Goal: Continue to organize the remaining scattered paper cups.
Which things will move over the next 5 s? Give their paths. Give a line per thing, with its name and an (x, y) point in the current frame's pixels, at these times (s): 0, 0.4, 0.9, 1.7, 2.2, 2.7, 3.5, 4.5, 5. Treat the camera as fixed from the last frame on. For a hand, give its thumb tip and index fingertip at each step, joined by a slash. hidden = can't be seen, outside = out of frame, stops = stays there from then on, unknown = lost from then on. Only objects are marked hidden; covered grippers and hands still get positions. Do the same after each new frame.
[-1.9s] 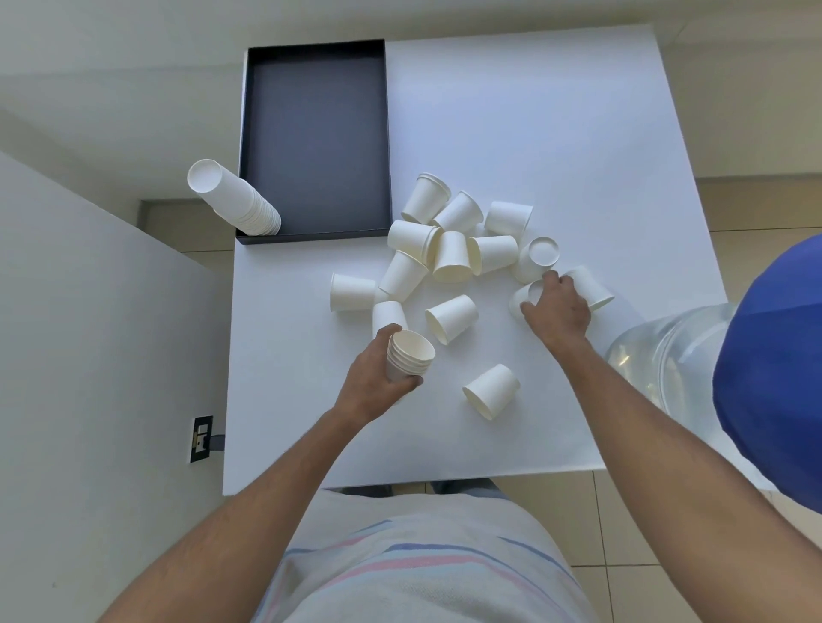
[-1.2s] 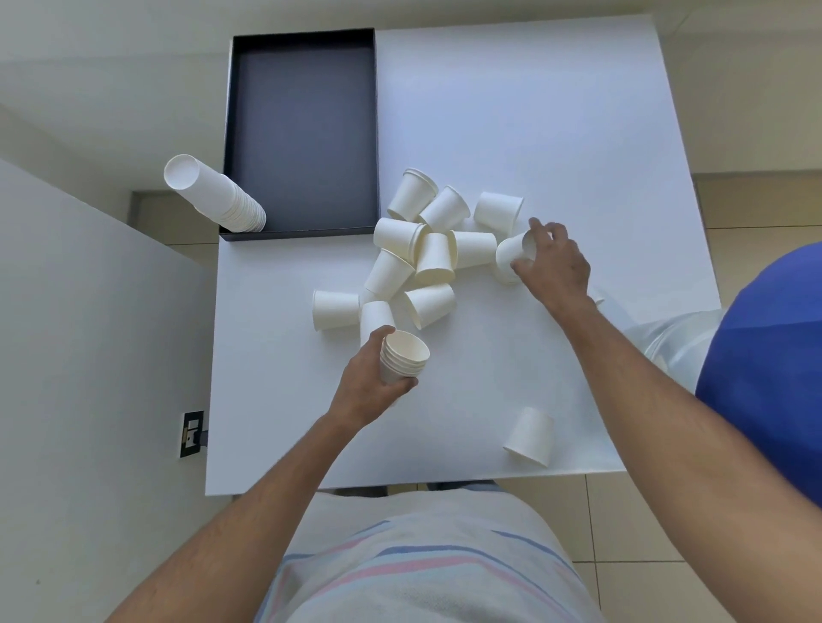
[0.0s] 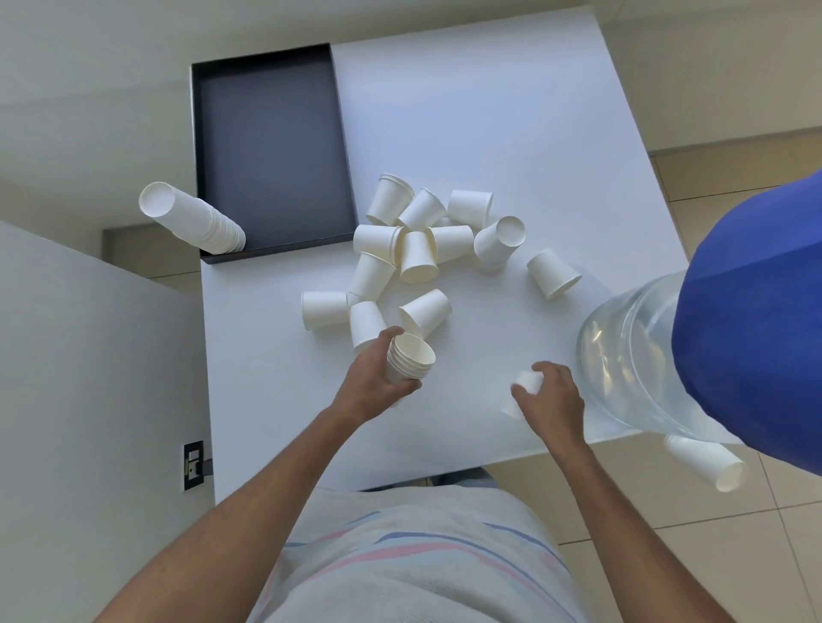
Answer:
tall stack of nested white paper cups: (408, 358) (406, 378) (390, 388) (325, 371) (274, 342) (283, 338) (288, 344) (333, 398) (346, 408)
white paper cup: (524, 390) (448, 338) (402, 355) hidden hidden hidden hidden hidden hidden
white paper cup: (425, 312) (425, 312) (425, 312) (425, 312) (417, 311) (398, 320) (389, 329) (361, 342) (372, 360)
white paper cup: (367, 324) (367, 324) (367, 324) (367, 324) (367, 324) (367, 324) (367, 324) (367, 324) (375, 397)
left hand: (419, 382)/(403, 333) (417, 402)/(407, 349) (405, 408)/(392, 349) (339, 395)/(311, 343) (273, 366)/(266, 310) (275, 362)/(278, 309) (275, 364)/(285, 319) (343, 422)/(327, 390) (340, 430)/(351, 377)
right hand: (518, 386)/(533, 368) (465, 314)/(463, 321) (403, 355)/(424, 335) (381, 353)/(390, 348) (407, 307)/(441, 279) (385, 328)/(417, 295) (377, 335)/(411, 307) (361, 364)/(376, 313) (352, 376)/(387, 330)

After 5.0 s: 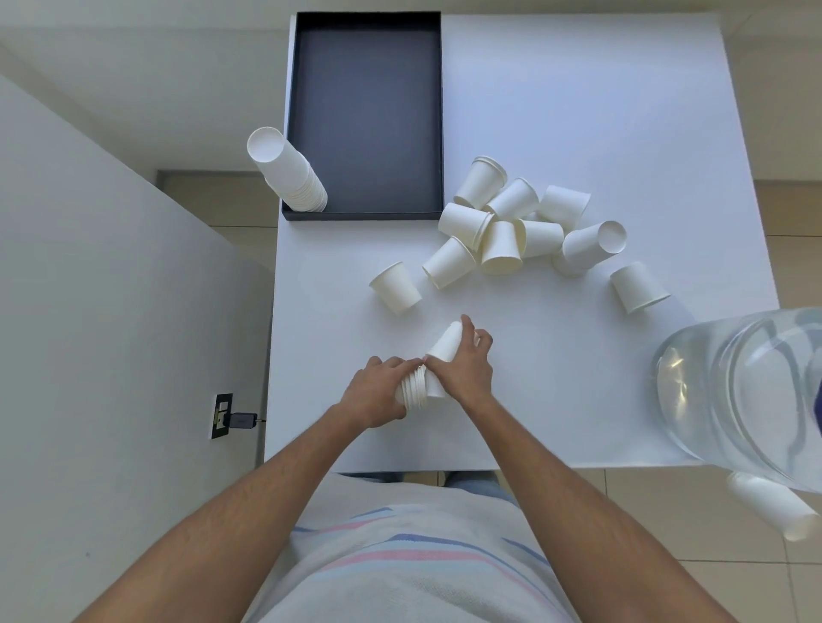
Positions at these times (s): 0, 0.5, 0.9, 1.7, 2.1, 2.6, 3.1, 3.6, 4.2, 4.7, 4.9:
tall stack of nested white paper cups: (410, 388) (398, 381) (414, 394) (415, 372) (436, 356) (462, 332) (463, 334) (451, 348) (430, 359) (383, 360) (356, 344)
white paper cup: (602, 241) (602, 241) (602, 241) (602, 241) (602, 241) (602, 241) (595, 241) (563, 280) hidden hidden hidden
short stack of white paper cups: (583, 252) (583, 252) (583, 252) (583, 252) (583, 252) (583, 252) (581, 250) (559, 293) hidden hidden hidden
white paper cup: (446, 344) (465, 412) (472, 395) (442, 352) hidden hidden hidden hidden hidden hidden hidden
left hand: (402, 409)/(418, 358) (396, 408)/(412, 354) (403, 425)/(427, 371) (401, 411)/(417, 354) (448, 378)/(444, 307) (476, 353)/(467, 290) (476, 351)/(461, 290) (463, 368)/(455, 303) (442, 387)/(433, 312) (400, 377)/(381, 305) (372, 367)/(348, 301)
right hand: (423, 357)/(463, 317) (444, 375)/(434, 357) (448, 387)/(442, 375) (459, 322)/(443, 337) (481, 299)/(473, 302) (563, 258)/(605, 258) (558, 261)/(590, 249) (543, 304)/(573, 288) (469, 361)/(443, 310) (426, 316)/(429, 277) (452, 272)/(464, 238)

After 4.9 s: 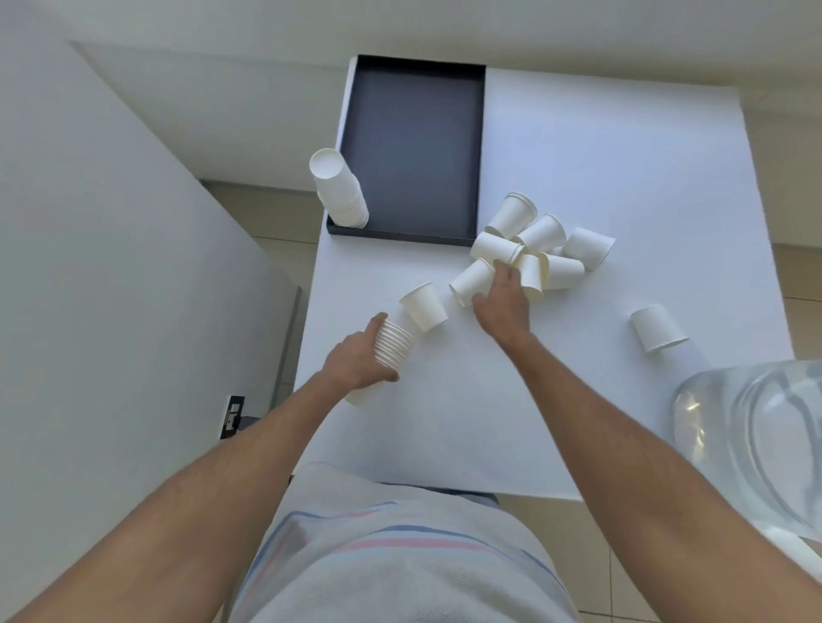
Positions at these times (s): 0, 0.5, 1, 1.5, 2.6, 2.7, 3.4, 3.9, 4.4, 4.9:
tall stack of nested white paper cups: (385, 353) (395, 367) (413, 365) (439, 359) (457, 362) (457, 361) (462, 361) (456, 340) (442, 329) (446, 326)
white paper cup: (424, 307) (424, 307) (424, 307) (456, 334) hidden hidden hidden hidden hidden hidden
white paper cup: (471, 281) (462, 268) (426, 287) (464, 321) hidden hidden hidden hidden hidden hidden
white paper cup: (658, 329) (658, 329) (658, 329) (658, 329) (652, 318) (634, 313) (489, 326) hidden hidden hidden
nested pair of white paper cups: (497, 249) (497, 249) (497, 249) (497, 249) (497, 249) (497, 249) (497, 249) (497, 249) (498, 246) (477, 293)
left hand: (399, 376)/(381, 312) (413, 378)/(390, 324) (431, 377)/(406, 326) (446, 388)/(433, 321) (462, 388)/(459, 318) (463, 387)/(460, 317) (456, 391)/(468, 311) (453, 367)/(459, 299) (433, 355)/(443, 290) (438, 355)/(443, 291)
right hand: (483, 294)/(496, 265) (479, 263)/(475, 251) (443, 272)/(432, 273) (481, 326)/(470, 328) (663, 342)/(662, 334) (657, 341)/(653, 324) (519, 325)/(509, 320) (502, 291)/(505, 290) (517, 258)/(512, 257) (500, 283)/(499, 298)

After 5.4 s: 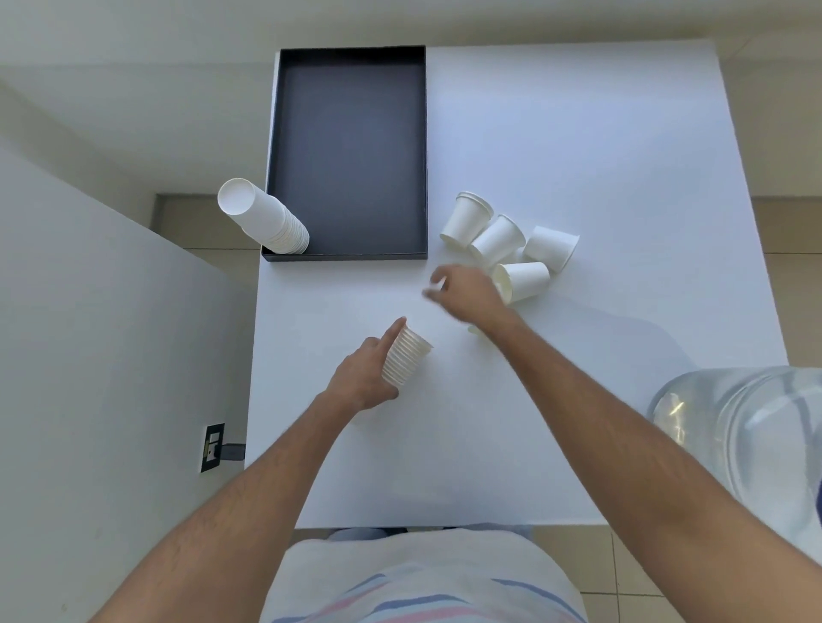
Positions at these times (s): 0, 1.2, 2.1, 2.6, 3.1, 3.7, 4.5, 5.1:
tall stack of nested white paper cups: (399, 361) (381, 335) (396, 394) (388, 407) (395, 427) (390, 427) (378, 406) (348, 370)
white paper cup: (497, 240) (469, 196) hidden hidden hidden hidden hidden hidden
nested pair of white paper cups: (466, 218) (466, 218) (413, 366) hidden hidden hidden hidden hidden
white paper cup: (521, 281) (521, 281) (521, 281) (521, 281) (519, 275) (506, 300) (473, 358) (431, 431)
left hand: (394, 391)/(401, 316) (382, 364)/(381, 291) (404, 432)/(402, 344) (403, 428)/(380, 344) (414, 434)/(370, 356) (406, 432)/(358, 362) (393, 406)/(335, 358) (356, 370)/(298, 350)
right hand: (426, 288)/(434, 282) (491, 190)/(478, 183) (427, 363)/(408, 365) (496, 340)/(498, 312) (508, 337)/(497, 289) (535, 311)/(532, 296) (506, 365)/(489, 361) (445, 420)/(446, 392)

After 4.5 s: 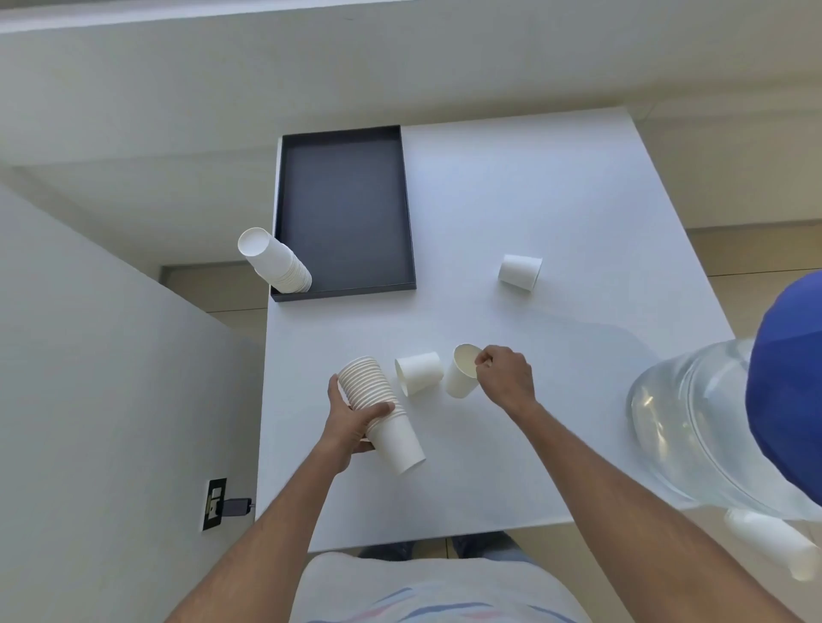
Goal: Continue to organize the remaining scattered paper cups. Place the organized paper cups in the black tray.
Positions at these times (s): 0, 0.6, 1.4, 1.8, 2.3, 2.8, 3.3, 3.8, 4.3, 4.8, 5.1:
tall stack of nested white paper cups: (381, 414) (356, 382) (361, 386) (368, 394) (373, 391) (399, 377) (410, 353) (409, 357) (381, 360) (349, 315) (339, 277)
white paper cup: (419, 372) (419, 372) (419, 372) (419, 372) (420, 295) (448, 267) (486, 235) hidden hidden hidden hidden
white paper cup: (464, 370) (432, 441) (396, 428) (393, 428) hidden hidden hidden hidden hidden hidden hidden
white paper cup: (520, 272) (520, 272) (520, 272) (520, 272) (520, 272) (520, 272) (522, 268) (468, 269) (394, 298) hidden hidden
left hand: (395, 409)/(340, 375) (360, 380)/(307, 371) (372, 396)/(336, 362) (376, 392)/(355, 377) (385, 392)/(374, 366) (416, 380)/(406, 344) (432, 354)/(415, 317) (425, 362)/(414, 323) (392, 354)/(379, 329) (308, 322)/(334, 316) (301, 278)/(323, 278)
right hand: (492, 366)/(478, 366) (444, 422)/(442, 398) (393, 450)/(411, 396) (381, 434)/(398, 392) (433, 331)/(424, 289) (430, 313)/(442, 296) (519, 267)/(534, 266) (492, 268)/(481, 263) (398, 310)/(400, 296) (343, 280)/(353, 281) (328, 239)/(332, 263)

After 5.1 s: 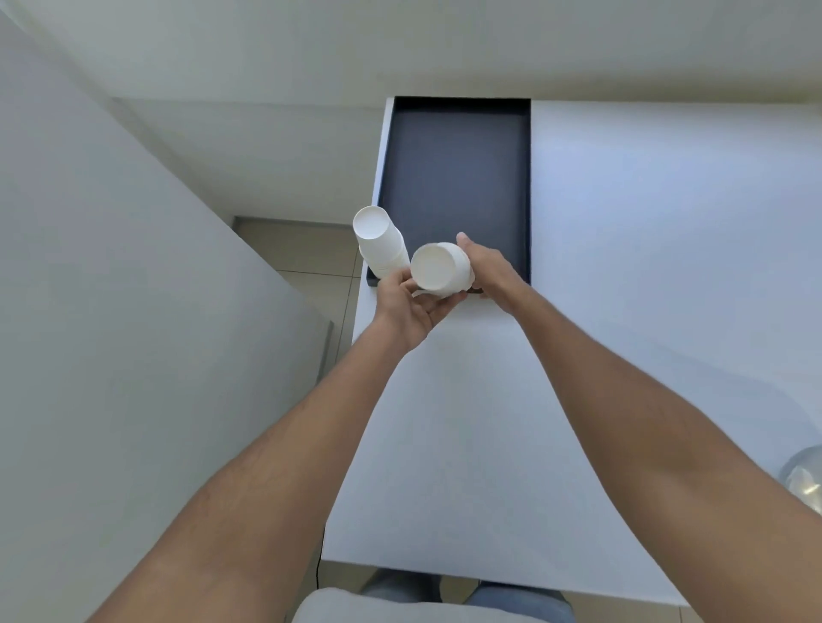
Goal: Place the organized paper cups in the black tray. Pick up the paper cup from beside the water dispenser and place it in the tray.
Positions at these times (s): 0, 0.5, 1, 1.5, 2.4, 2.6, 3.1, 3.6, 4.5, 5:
tall stack of nested white paper cups: (442, 268) (440, 239) (434, 247) stops
white paper cup: outside outside outside outside outside outside outside outside (705, 579) (483, 405)
left hand: (423, 274)/(443, 276) (429, 238)/(436, 252) (418, 260)/(427, 263) (448, 321)/(450, 330) (704, 505)/(704, 512) (780, 592)/(763, 588) outside outside (767, 594)/(727, 565) (503, 424)/(494, 390)
right hand: (457, 231)/(448, 256) (462, 214)/(442, 251) (473, 229)/(458, 255) (521, 335)/(519, 331) outside outside outside outside (769, 606)/(731, 598) (518, 418)/(507, 422)

